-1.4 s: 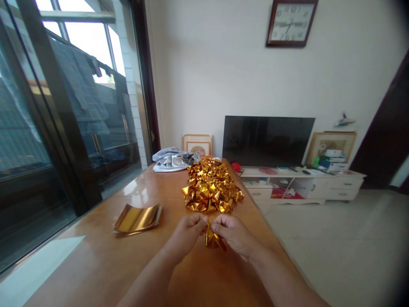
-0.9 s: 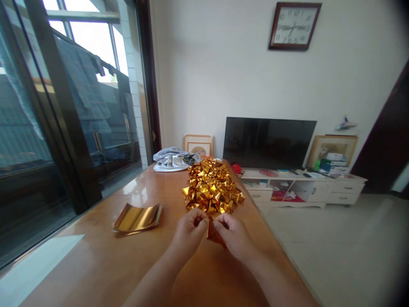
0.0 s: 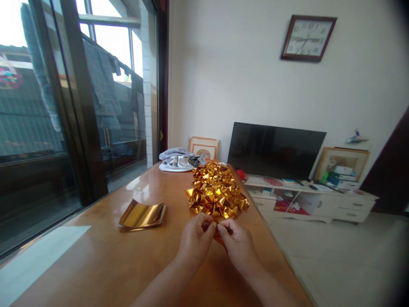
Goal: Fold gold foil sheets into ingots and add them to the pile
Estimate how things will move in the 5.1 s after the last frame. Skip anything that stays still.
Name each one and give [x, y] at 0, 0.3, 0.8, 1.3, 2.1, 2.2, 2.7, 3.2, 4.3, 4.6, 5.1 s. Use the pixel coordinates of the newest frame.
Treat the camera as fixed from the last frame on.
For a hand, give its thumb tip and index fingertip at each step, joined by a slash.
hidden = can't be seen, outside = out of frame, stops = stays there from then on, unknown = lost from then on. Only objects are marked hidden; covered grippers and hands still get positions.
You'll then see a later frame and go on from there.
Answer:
left hand: [215, 225]/[214, 227] [215, 225]/[216, 226] [214, 226]/[214, 228] [216, 224]/[215, 225] [214, 225]/[214, 228] [215, 225]/[214, 229] [216, 225]/[214, 229] [215, 225]/[214, 226] [216, 226]/[215, 229] [216, 223]/[214, 228] [210, 218]/[209, 224]

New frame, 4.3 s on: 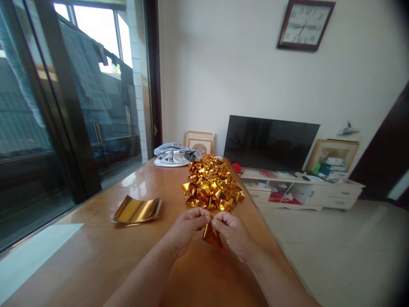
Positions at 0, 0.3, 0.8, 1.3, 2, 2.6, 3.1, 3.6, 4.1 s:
folded gold foil sheet: [211, 233] [213, 234] [208, 225] [209, 222] [212, 230] [213, 235] [214, 223] [215, 223] [217, 227]
left hand: [211, 219]/[210, 221] [211, 216]/[209, 221] [205, 211]/[204, 217] [204, 210]/[204, 214] [216, 222]/[212, 232] [220, 226]/[216, 235] [217, 218]/[215, 222] [218, 218]/[216, 221] [220, 218]/[219, 223]
right hand: [213, 221]/[216, 228] [213, 222]/[215, 228] [215, 225]/[217, 228] [218, 221]/[220, 227] [221, 225]/[223, 229] [221, 223]/[223, 230] [226, 212]/[225, 217] [221, 215]/[219, 217] [221, 213]/[220, 216]

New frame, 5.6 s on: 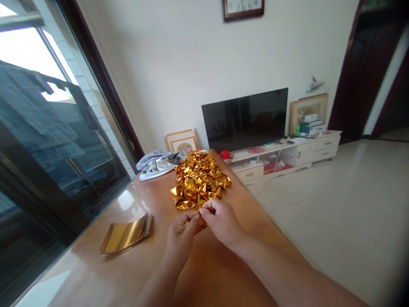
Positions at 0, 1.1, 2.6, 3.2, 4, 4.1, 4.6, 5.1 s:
folded gold foil sheet: [201, 223] [199, 223] [203, 218] [200, 217] [196, 214] [195, 213] [196, 213] [200, 213]
left hand: [202, 216]/[204, 218] [199, 215]/[201, 219] [199, 217]/[202, 226] [194, 222]/[197, 218] [190, 218]/[191, 216] [189, 217]/[191, 216] [188, 215]/[190, 217] [192, 216]/[195, 216]
right hand: [204, 211]/[203, 214] [204, 213]/[206, 219] [207, 203]/[211, 208] [209, 202]/[213, 207] [205, 211]/[208, 213] [203, 214]/[206, 214] [203, 216]/[206, 215] [209, 213]/[207, 215]

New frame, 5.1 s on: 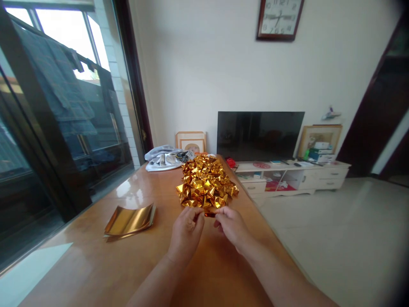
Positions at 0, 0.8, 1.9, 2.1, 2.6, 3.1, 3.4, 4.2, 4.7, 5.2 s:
left hand: [203, 215]/[205, 215] [200, 214]/[198, 205] [200, 218]/[202, 208] [201, 217]/[203, 208] [203, 218]/[205, 216] [202, 219]/[203, 217] [200, 220]/[202, 221] [199, 220]/[202, 222] [200, 221]/[205, 220] [200, 222]/[201, 209]
right hand: [217, 215]/[215, 218] [217, 214]/[213, 210] [215, 216]/[210, 208] [216, 215]/[210, 208] [217, 216]/[211, 209] [216, 216]/[213, 213] [216, 218]/[213, 218] [216, 218]/[215, 223] [216, 219]/[216, 226] [215, 221]/[215, 227]

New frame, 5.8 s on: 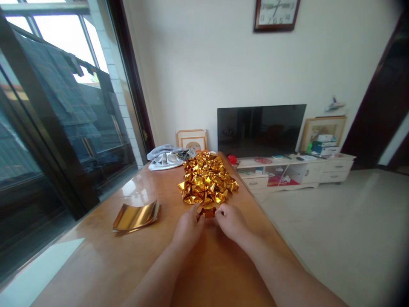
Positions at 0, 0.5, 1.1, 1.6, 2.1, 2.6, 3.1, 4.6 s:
folded gold foil sheet: [209, 211] [210, 208] [208, 209] [207, 207] stops
left hand: [203, 216]/[203, 204] [205, 220]/[200, 199] [209, 217]/[209, 204] [208, 214]/[207, 207] [200, 209]/[198, 208] [202, 210]/[200, 207] [199, 208]/[201, 207] [206, 208]/[204, 202]
right hand: [219, 214]/[219, 219] [218, 210]/[218, 215] [217, 212]/[217, 216] [218, 208]/[216, 215] [215, 206]/[214, 207] [214, 207]/[211, 202] [214, 206]/[210, 204] [215, 206]/[218, 209]

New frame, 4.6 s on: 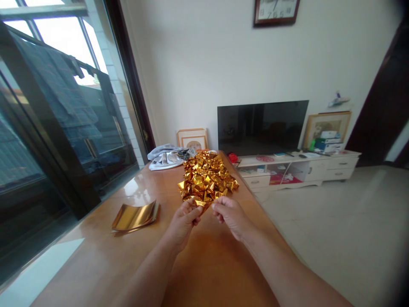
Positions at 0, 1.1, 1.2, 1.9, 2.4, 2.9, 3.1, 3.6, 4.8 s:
left hand: [203, 208]/[202, 201] [201, 210]/[201, 206] [200, 209]/[201, 206] [205, 219]/[205, 202] [206, 220]/[209, 202] [208, 224]/[209, 203] [202, 209]/[197, 197] [199, 202]/[199, 191] [200, 203]/[200, 195]
right hand: [213, 206]/[216, 209] [210, 207]/[212, 210] [210, 207]/[212, 209] [216, 205]/[214, 205] [213, 207]/[216, 213] [211, 209]/[211, 213] [210, 210]/[208, 214] [208, 210]/[204, 213] [208, 210]/[207, 217]

